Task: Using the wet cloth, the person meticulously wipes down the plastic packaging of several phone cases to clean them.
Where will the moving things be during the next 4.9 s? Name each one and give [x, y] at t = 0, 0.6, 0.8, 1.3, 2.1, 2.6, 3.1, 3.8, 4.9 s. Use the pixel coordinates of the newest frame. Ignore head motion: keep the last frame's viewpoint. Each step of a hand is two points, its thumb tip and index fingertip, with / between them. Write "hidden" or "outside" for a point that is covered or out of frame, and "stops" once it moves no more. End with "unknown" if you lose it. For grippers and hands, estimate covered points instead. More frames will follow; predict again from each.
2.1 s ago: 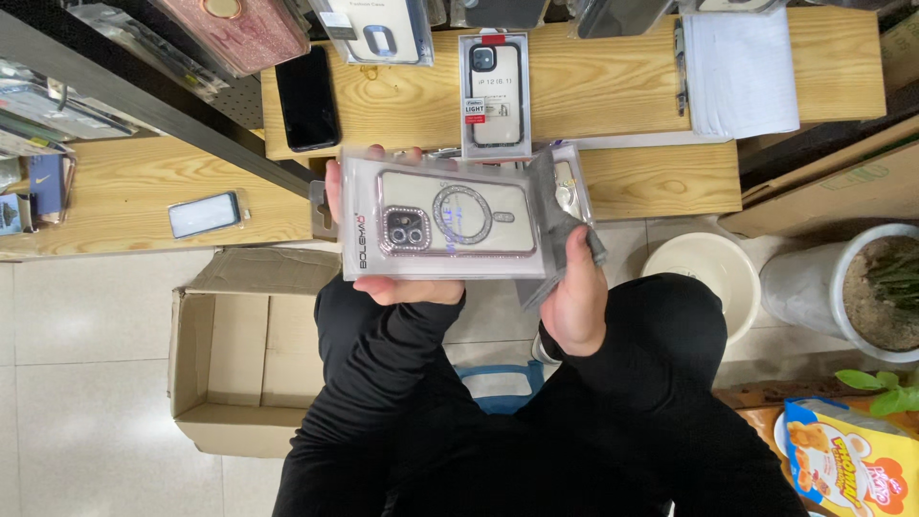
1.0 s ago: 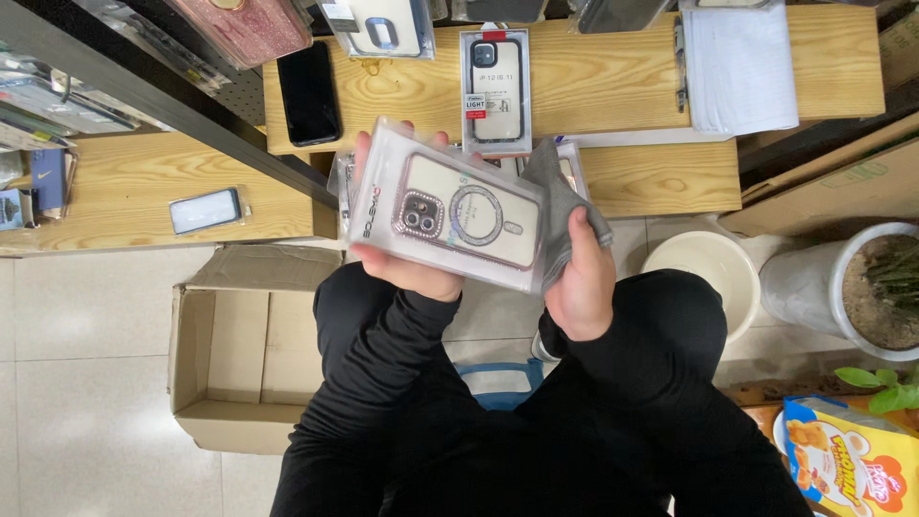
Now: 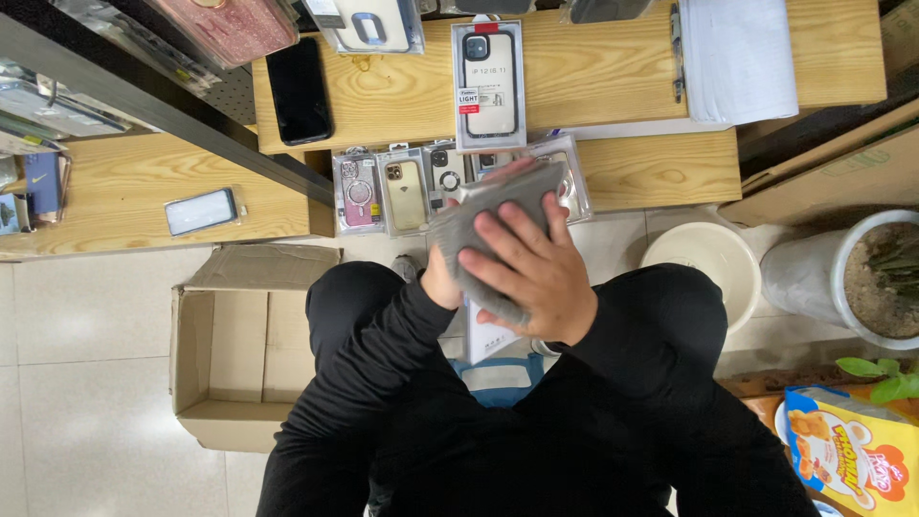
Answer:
packaged clear phone case with pink rim and ring: [491, 280] [507, 250] [508, 283] [454, 216] [506, 278] [457, 229] [387, 185] [492, 278] [412, 204]
gray cloth: [495, 230] [571, 198] [517, 207] [458, 265] [517, 201] [467, 261] [463, 257] [500, 223] [538, 236]
left hand: [449, 215]/[536, 177] [486, 224]/[525, 162] [494, 232]/[531, 212] [363, 157]/[431, 116] [474, 204]/[519, 187] [370, 159]/[431, 111] [275, 149]/[332, 98] [449, 186]/[497, 144] [314, 164]/[366, 92]
right hand: [475, 329]/[456, 261] [597, 240]/[582, 198] [511, 296]/[501, 215] [444, 346]/[422, 295] [509, 302]/[490, 217] [466, 351]/[430, 295] [505, 338]/[456, 289] [493, 318]/[456, 250] [596, 211]/[566, 201]

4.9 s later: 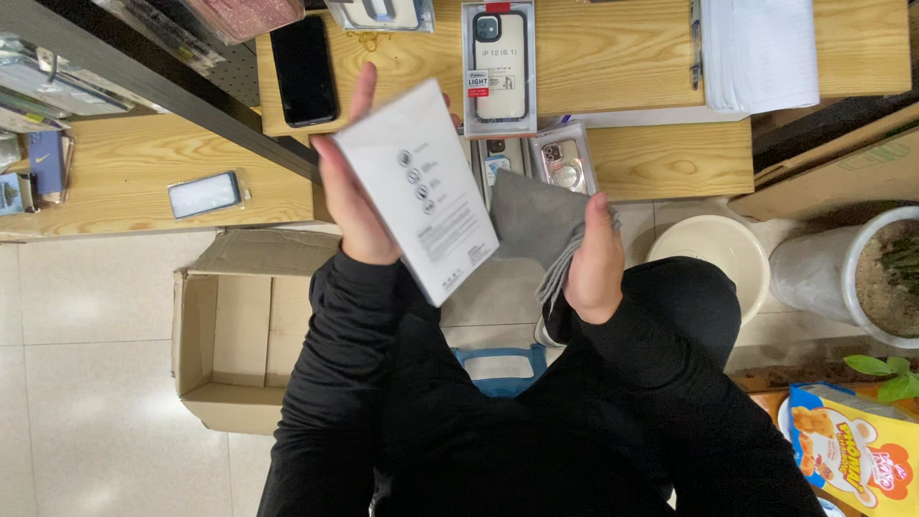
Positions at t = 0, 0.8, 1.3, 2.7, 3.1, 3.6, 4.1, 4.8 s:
packaged clear phone case with pink rim and ring: [418, 191] [505, 215] [426, 190] [417, 176] [399, 175] [426, 175] [401, 170] [406, 163]
gray cloth: [546, 227] [532, 216] [515, 230] [463, 267] [522, 234] [471, 280] [542, 259] [553, 187]
left hand: [317, 148]/[372, 73] [479, 275]/[485, 167] [331, 215]/[357, 114] [321, 128]/[380, 94] [294, 134]/[359, 95] [297, 148]/[342, 120] [272, 160]/[330, 134] [289, 142]/[330, 148]
right hand: [606, 201]/[575, 191] [539, 248]/[537, 176] [542, 216]/[514, 186] [475, 347]/[434, 296] [544, 258]/[506, 217] [487, 368]/[459, 288] [601, 229]/[551, 203] [591, 222]/[572, 163]

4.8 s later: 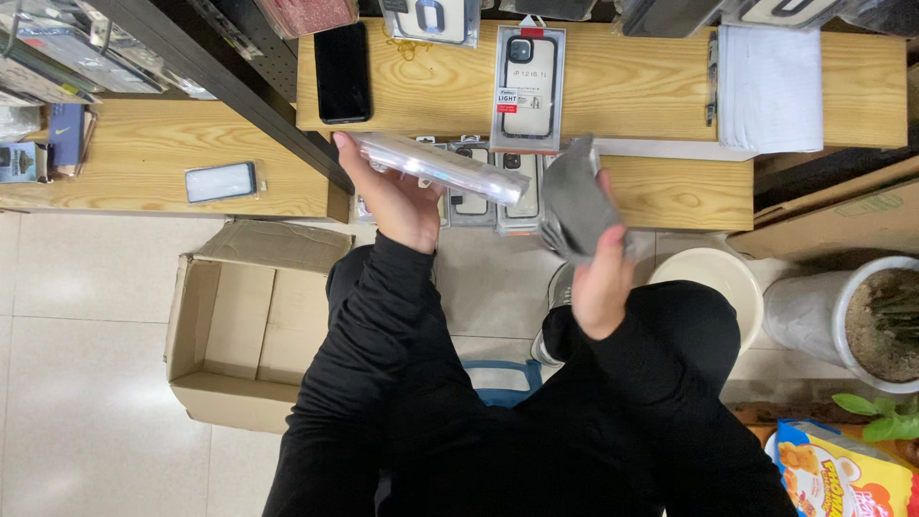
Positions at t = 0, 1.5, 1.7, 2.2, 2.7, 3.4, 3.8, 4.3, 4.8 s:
packaged clear phone case with pink rim and ring: [438, 168] [516, 269] [533, 262] [553, 216] [486, 162] [538, 211] [490, 186] [474, 170] [499, 196]
gray cloth: [577, 204] [531, 205] [567, 180] [587, 200] [555, 240] [605, 203] [560, 237] [564, 248] [596, 206]
left hand: [338, 136]/[364, 147] [478, 197]/[523, 144] [518, 235]/[532, 144] [578, 284]/[537, 149] [535, 198]/[436, 97] [494, 170]/[498, 147] [428, 145]/[435, 141] [406, 140]/[467, 105] [495, 154]/[496, 100]
right hand: [613, 238]/[597, 183] [506, 296]/[498, 220] [564, 248]/[570, 172] [633, 231]/[567, 168] [588, 238]/[560, 203] [635, 211]/[637, 172] [571, 245]/[568, 215] [583, 231]/[565, 193] [621, 225]/[597, 167]

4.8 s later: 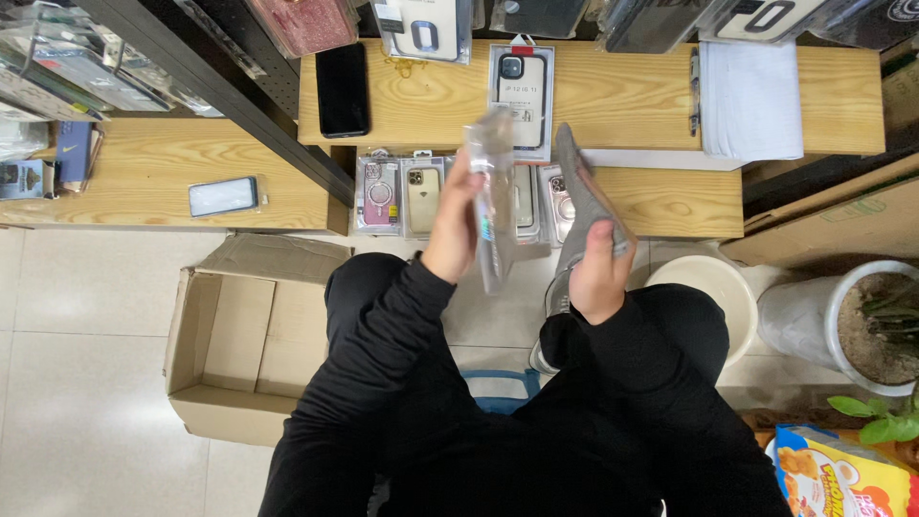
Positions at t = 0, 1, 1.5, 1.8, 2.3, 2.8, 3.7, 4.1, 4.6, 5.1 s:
packaged clear phone case with pink rim and ring: [492, 201] [424, 164] [468, 182] [504, 161] [531, 93] [530, 89] [526, 98] [528, 85] stops
gray cloth: [584, 208] [488, 268] [558, 247] [531, 267] [565, 203] [633, 230] [571, 244] [586, 311] [580, 214] [566, 180]
packaged clear phone case with pink rim and ring: [559, 203] [559, 203] [559, 203] [559, 203] [559, 203] [559, 203] [563, 192] [536, 264] [470, 142] [473, 153]
left hand: [487, 160]/[488, 111] [354, 106]/[407, 101] [400, 122]/[461, 116] [453, 86]/[445, 103] [544, 175]/[517, 91] [525, 175]/[518, 94] [523, 185]/[524, 102] [518, 147]/[493, 91] [444, 139]/[485, 109] [409, 171]/[506, 139]
right hand: [609, 226]/[585, 172] [508, 299]/[486, 286] [573, 194]/[587, 208] [538, 203]/[537, 217] [561, 147]/[566, 177] [603, 195]/[622, 211] [548, 227]/[590, 184] [538, 293]/[559, 229] [552, 212]/[551, 154] [583, 174]/[577, 114]

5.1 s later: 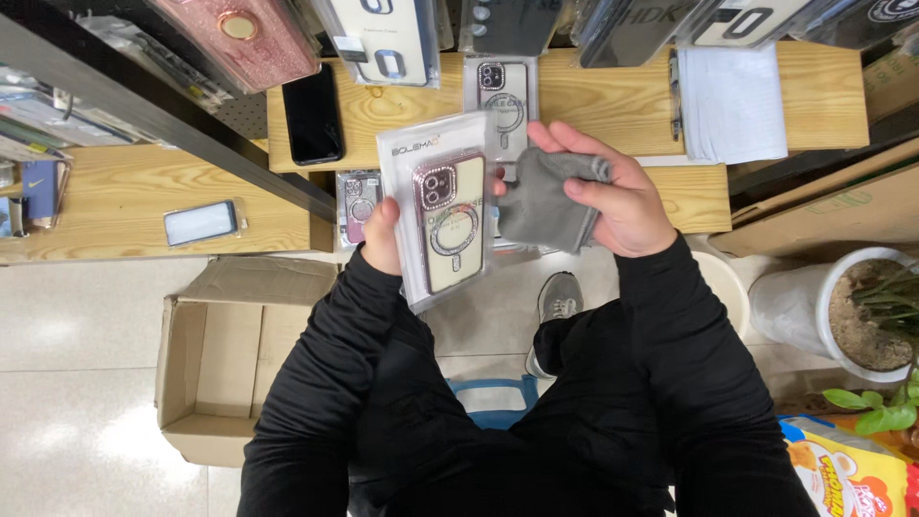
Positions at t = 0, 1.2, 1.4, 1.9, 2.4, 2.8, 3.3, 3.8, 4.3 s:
gray cloth: [549, 201] [563, 175] [516, 152] [507, 189] [469, 243] [486, 262] [549, 230] [548, 220] [562, 206]
packaged clear phone case with pink rim and ring: [441, 211] [447, 213] [485, 248] [480, 265] [454, 219] [413, 189] [472, 200] [487, 217] [474, 205]
left hand: [382, 209]/[483, 163] [395, 195]/[474, 154] [443, 192]/[506, 172] [451, 192]/[503, 195] [408, 164]/[472, 150] [409, 213]/[400, 117] [517, 247]/[475, 151] [521, 248]/[497, 165] [508, 239]/[482, 159]
right hand: [565, 195]/[556, 132] [613, 159]/[590, 162] [484, 245]/[495, 190] [474, 261]/[491, 173] [434, 324]/[414, 267] [525, 267]/[521, 230] [582, 256]/[547, 179] [587, 240]/[553, 168] [622, 203]/[560, 154]

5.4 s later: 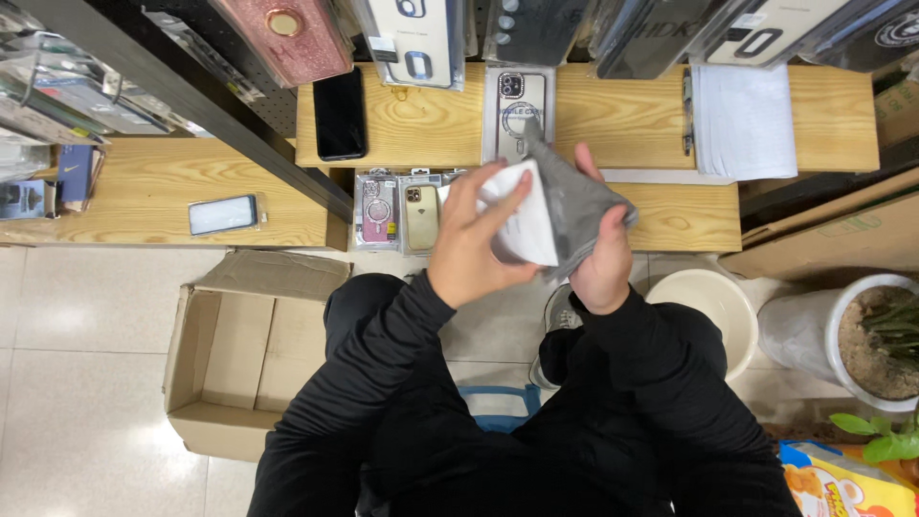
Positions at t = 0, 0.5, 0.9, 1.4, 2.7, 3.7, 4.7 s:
gray cloth: [577, 204] [548, 223] [527, 222] [528, 238] [529, 188] [555, 226] [544, 225]
packaged clear phone case with pink rim and ring: [514, 215] [447, 174] [435, 174] [432, 181] [445, 208] [434, 186] [450, 177]
left hand: [539, 268]/[531, 181] [496, 206]/[466, 141] [498, 204]/[475, 150] [489, 204]/[470, 148] [525, 243]/[486, 165] [490, 211]/[449, 141] [499, 211]/[433, 137]
right hand: [623, 215]/[579, 154] [588, 244]/[581, 215] [525, 241]/[519, 191] [521, 256]/[504, 214] [518, 249]/[507, 196] [615, 201]/[571, 181] [588, 209]/[583, 200]

